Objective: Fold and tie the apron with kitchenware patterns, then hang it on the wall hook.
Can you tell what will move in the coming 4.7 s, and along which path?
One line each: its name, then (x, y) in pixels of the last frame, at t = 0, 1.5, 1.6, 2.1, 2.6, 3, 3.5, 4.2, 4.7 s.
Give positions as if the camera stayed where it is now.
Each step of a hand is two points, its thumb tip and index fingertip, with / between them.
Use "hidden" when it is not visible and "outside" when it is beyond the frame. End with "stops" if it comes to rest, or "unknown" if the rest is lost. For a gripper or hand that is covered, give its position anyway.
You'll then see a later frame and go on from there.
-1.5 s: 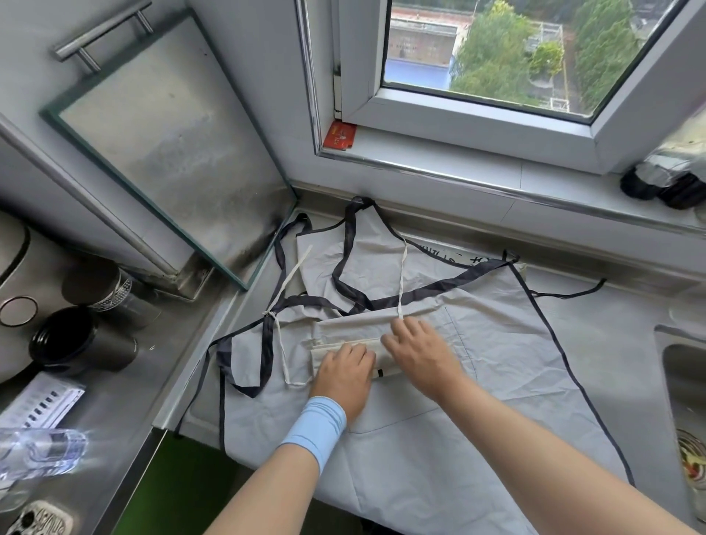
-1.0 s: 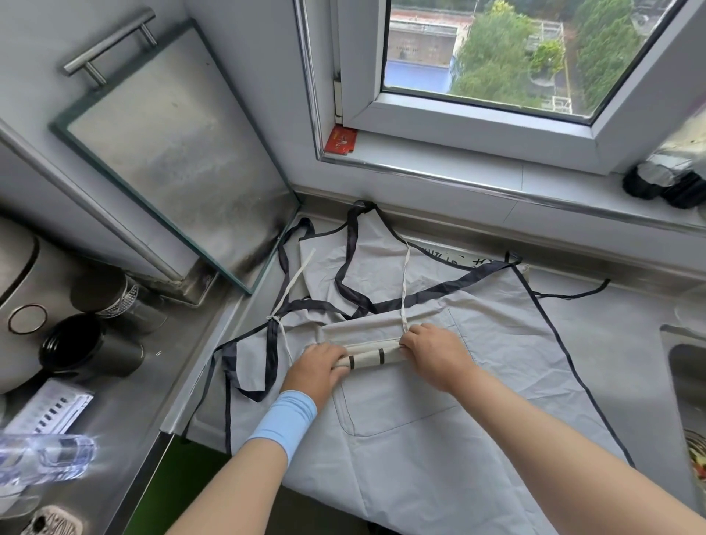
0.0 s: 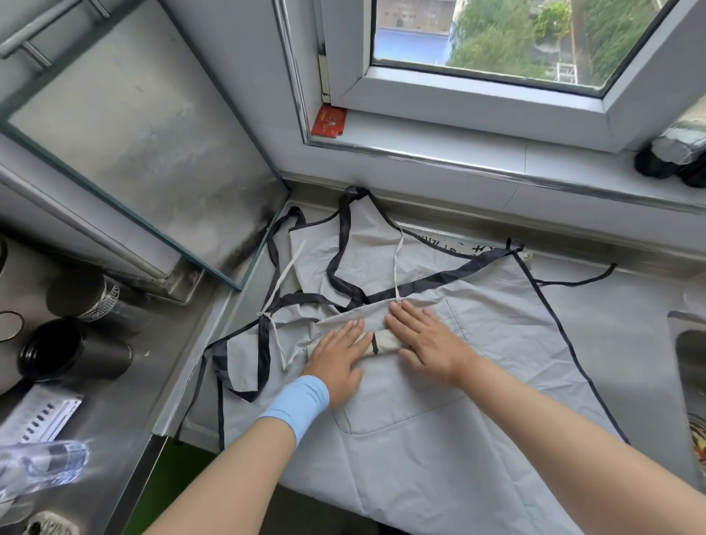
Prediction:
cream kitchenware-pattern apron: (375, 344) (292, 265) (289, 270) (286, 227) (320, 161) (324, 101) (307, 156) (308, 161) (300, 178)
left hand: (359, 363)/(372, 329) (300, 281)/(313, 268) (303, 282)/(313, 270) (307, 257)/(333, 223) (368, 212)/(370, 137) (368, 110)/(349, 94) (331, 211)/(334, 129) (274, 116)/(324, 158) (277, 117)/(325, 173)
right hand: (400, 349)/(389, 316) (332, 234)/(325, 206) (330, 232)/(323, 209) (285, 195)/(289, 213) (278, 119)/(281, 131) (349, 54)/(299, 110) (340, 119)/(348, 149) (328, 140)/(298, 138) (337, 217)/(336, 244)

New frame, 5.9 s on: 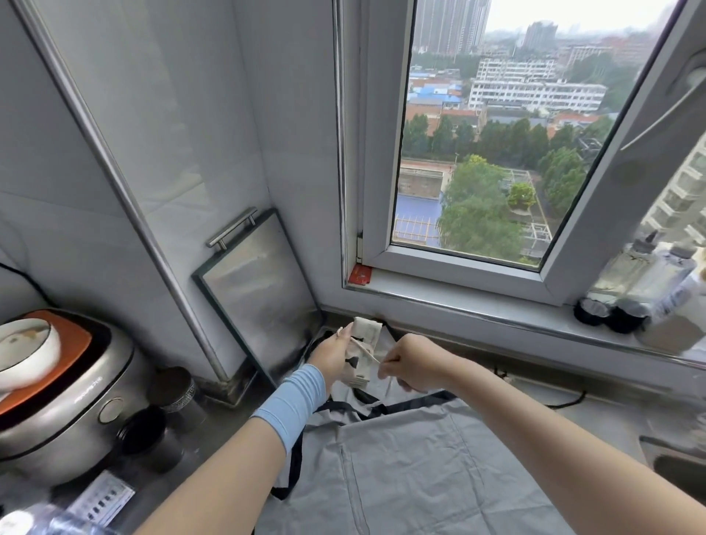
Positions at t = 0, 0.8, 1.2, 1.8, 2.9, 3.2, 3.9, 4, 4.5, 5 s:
cream kitchenware-pattern apron: (363, 351) (398, 435) (403, 469) (428, 493) (432, 502) (431, 502) (417, 489) (416, 488) (416, 488) (408, 486)
left hand: (352, 322)/(361, 334) (389, 426)/(400, 418) (395, 456)/(396, 465) (414, 455)/(415, 465) (417, 476)/(425, 486) (432, 475)/(434, 468) (384, 480)/(404, 501) (389, 480)/(404, 502) (396, 494)/(397, 500) (394, 489)/(395, 510)
right hand: (387, 367)/(385, 379) (399, 428)/(397, 408) (411, 476)/(398, 441) (434, 466)/(428, 462) (432, 477)/(431, 491) (431, 468)/(433, 480) (438, 463)/(443, 478) (435, 461)/(436, 477) (436, 482)/(442, 491) (427, 478)/(429, 485)

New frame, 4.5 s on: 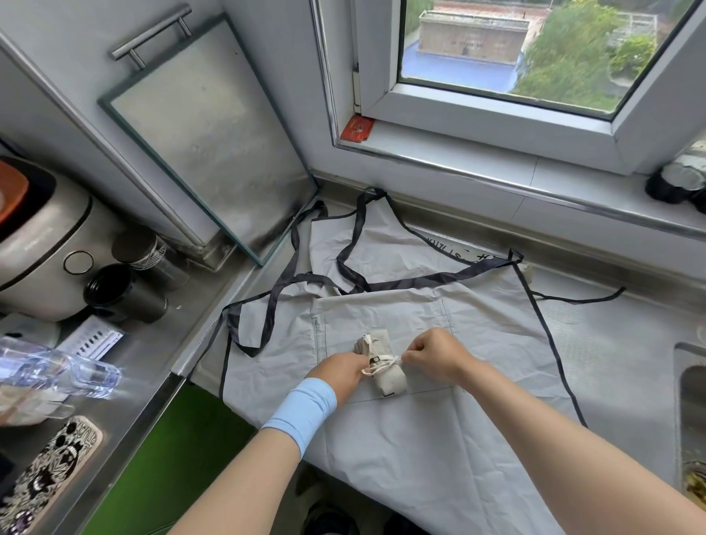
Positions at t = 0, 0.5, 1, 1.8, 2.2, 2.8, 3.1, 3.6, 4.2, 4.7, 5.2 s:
left hand: (360, 366)/(362, 371) (358, 361)/(354, 379) (373, 353)/(370, 360) (391, 345)/(391, 356) (397, 335)/(396, 339) (397, 348)/(398, 352) (400, 353)/(402, 356) (396, 350)/(399, 348) (388, 347)/(393, 354) (387, 336)/(381, 354) (368, 332)/(376, 342)
right hand: (406, 360)/(411, 368) (397, 356)/(398, 361) (395, 355)/(384, 350) (396, 341)/(398, 346) (410, 356)/(411, 363) (407, 362)/(413, 365) (410, 348)/(412, 353) (405, 362)/(408, 363) (390, 357)/(396, 348) (388, 346)/(389, 343) (404, 347)/(403, 350)

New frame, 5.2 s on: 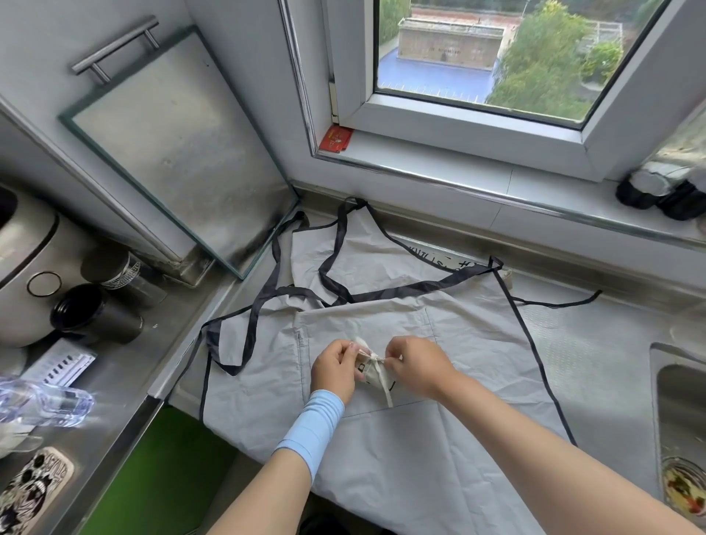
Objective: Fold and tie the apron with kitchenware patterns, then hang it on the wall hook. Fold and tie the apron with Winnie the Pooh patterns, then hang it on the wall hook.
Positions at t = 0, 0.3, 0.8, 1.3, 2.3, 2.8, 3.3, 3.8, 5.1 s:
cream kitchenware-pattern apron: (373, 370) (369, 356) (368, 356) (367, 357) (254, 32) outside hidden hidden hidden
left hand: (352, 346)/(360, 356) (344, 352)/(354, 355) (344, 356)/(353, 356) (352, 370)/(358, 355) (241, 13)/(258, 20) outside unknown
right hand: (388, 360)/(388, 362) (392, 358)/(393, 368) (397, 365)/(395, 375) (383, 350)/(382, 358) outside outside unknown

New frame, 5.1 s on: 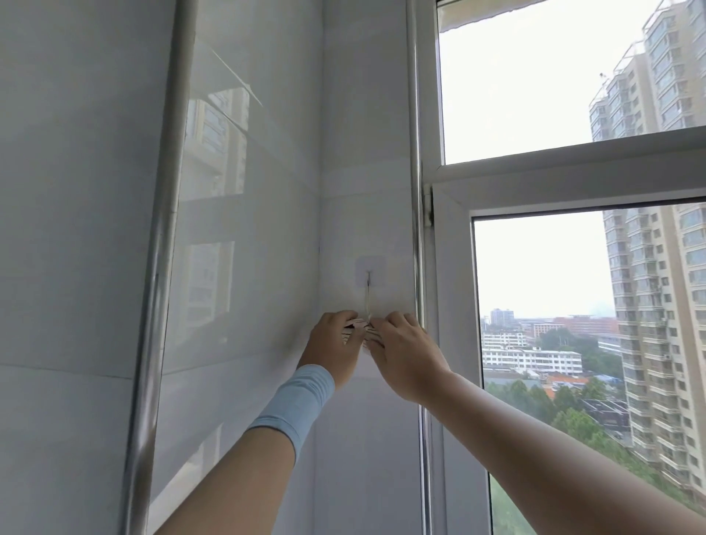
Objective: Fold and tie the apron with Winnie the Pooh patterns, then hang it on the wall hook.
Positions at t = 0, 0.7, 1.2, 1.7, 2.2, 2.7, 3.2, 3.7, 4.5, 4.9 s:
left hand: (360, 326)/(358, 314) (401, 478)/(405, 481) outside unknown
right hand: (370, 337)/(371, 321) (436, 508)/(423, 505) outside unknown

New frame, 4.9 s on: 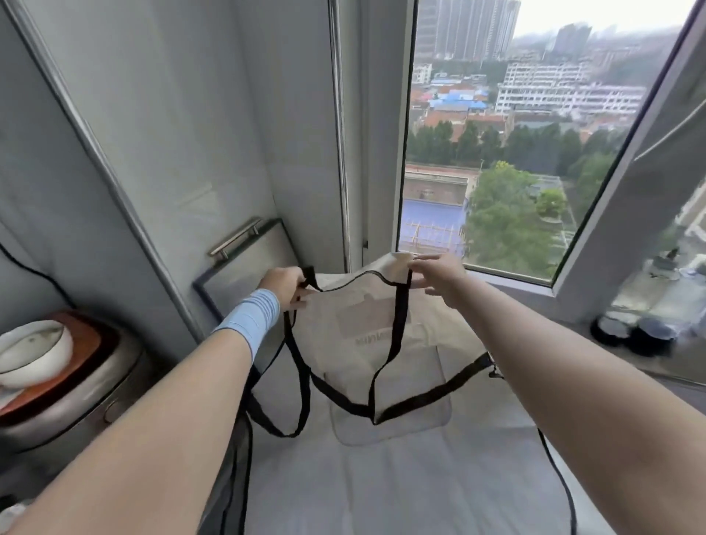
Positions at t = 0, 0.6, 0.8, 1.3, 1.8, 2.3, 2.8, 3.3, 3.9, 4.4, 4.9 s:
black-trimmed Winnie the Pooh apron: (388, 414) (393, 449) (395, 465) (397, 468) (401, 488) (409, 524) (425, 512) (427, 499) (415, 515) (413, 518) (407, 518)
left hand: (308, 277)/(311, 284) (353, 418)/(354, 419) (337, 436)/(335, 432) outside outside (385, 481)/(388, 479) (432, 435)/(412, 383) (409, 463)/(399, 391) (418, 475)/(411, 461) (397, 475)/(417, 472) (386, 440)/(394, 429)
right hand: (405, 267)/(405, 266) (427, 374)/(417, 378) (428, 409)/(430, 396) outside outside (459, 445)/(451, 447) (477, 416)/(455, 386) (487, 393)/(470, 374) (463, 459)/(463, 459) (446, 466)/(441, 455) (439, 397)/(453, 424)

